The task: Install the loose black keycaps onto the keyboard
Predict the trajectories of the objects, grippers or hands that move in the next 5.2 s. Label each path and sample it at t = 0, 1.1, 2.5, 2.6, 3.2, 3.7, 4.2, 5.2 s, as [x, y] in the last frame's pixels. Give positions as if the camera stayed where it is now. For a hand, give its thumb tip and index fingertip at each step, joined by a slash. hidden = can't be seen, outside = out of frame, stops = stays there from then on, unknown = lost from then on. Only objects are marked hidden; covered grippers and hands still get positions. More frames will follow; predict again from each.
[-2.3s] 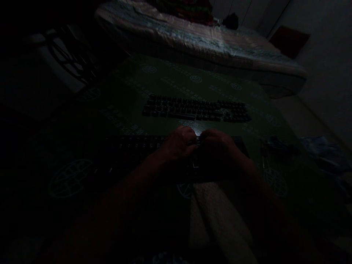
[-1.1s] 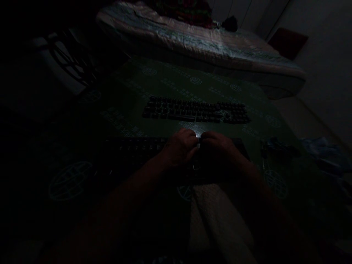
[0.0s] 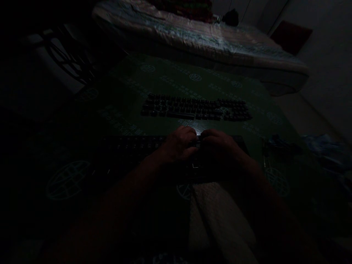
left hand: [195, 148]/[197, 145] [195, 150]/[195, 147] [195, 141]/[199, 140] [195, 141]/[199, 140] [194, 143]/[198, 142] stops

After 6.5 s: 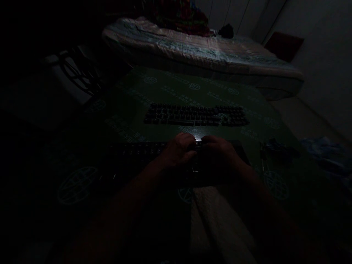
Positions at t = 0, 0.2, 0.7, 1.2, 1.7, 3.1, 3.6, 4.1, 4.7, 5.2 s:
small metal prying tool: [263, 166] [263, 166] [263, 166] [263, 166] [263, 166] [263, 166] [261, 158] [260, 151] hidden hidden
right hand: [205, 151]/[202, 153] [206, 151]/[202, 151] [204, 150]/[201, 153] [203, 150]/[201, 153] [201, 152]/[201, 154] [243, 141]/[246, 145] [264, 157]/[263, 158] [258, 152]/[252, 149] [220, 159]/[214, 163] [223, 156]/[218, 162]

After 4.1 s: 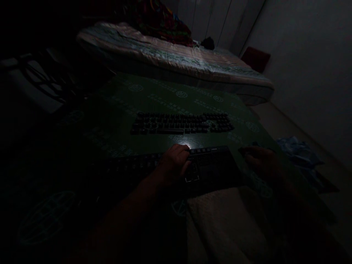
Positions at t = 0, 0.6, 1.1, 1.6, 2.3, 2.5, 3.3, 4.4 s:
right hand: [245, 156]/[240, 153] [213, 167]/[207, 172] [215, 165]/[211, 170] [208, 153]/[205, 155] [191, 155]/[192, 160] [190, 151]/[192, 159] [194, 149]/[195, 161] [223, 138]/[210, 149]

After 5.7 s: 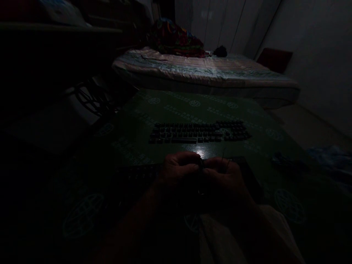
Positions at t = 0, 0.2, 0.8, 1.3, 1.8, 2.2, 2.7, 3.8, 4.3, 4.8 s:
left hand: [199, 167]/[199, 159] [201, 169]/[199, 162] [199, 164]/[200, 163] [198, 164]/[197, 164] [197, 169]/[196, 166] [197, 170]/[196, 167] [197, 171]/[196, 168] [198, 170]/[197, 166] [198, 163]/[196, 162] [197, 168]/[200, 167]
right hand: [203, 172]/[205, 168] [201, 174]/[208, 172] [203, 168]/[208, 169] [205, 167]/[210, 172] [206, 166]/[209, 171] [206, 166]/[210, 172] [206, 167]/[209, 172] [206, 177]/[204, 169] [213, 171]/[208, 171] [209, 175]/[203, 171]

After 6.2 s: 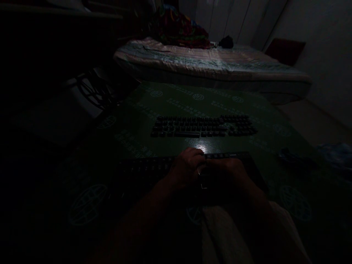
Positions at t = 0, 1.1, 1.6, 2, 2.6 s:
small metal prying tool: [232, 155] [231, 151] [242, 148] [245, 144] hidden
black keycap with stabilizer wire: [202, 168] [207, 164] [209, 161] stops
left hand: [204, 166]/[205, 165] [206, 165]/[207, 165] [197, 155]/[201, 153] [200, 161]/[204, 159] [203, 163]/[209, 161]
right hand: [211, 171]/[209, 169] [224, 155]/[222, 158] [228, 151]/[225, 152] [230, 149]/[227, 150] [219, 148]/[219, 151]

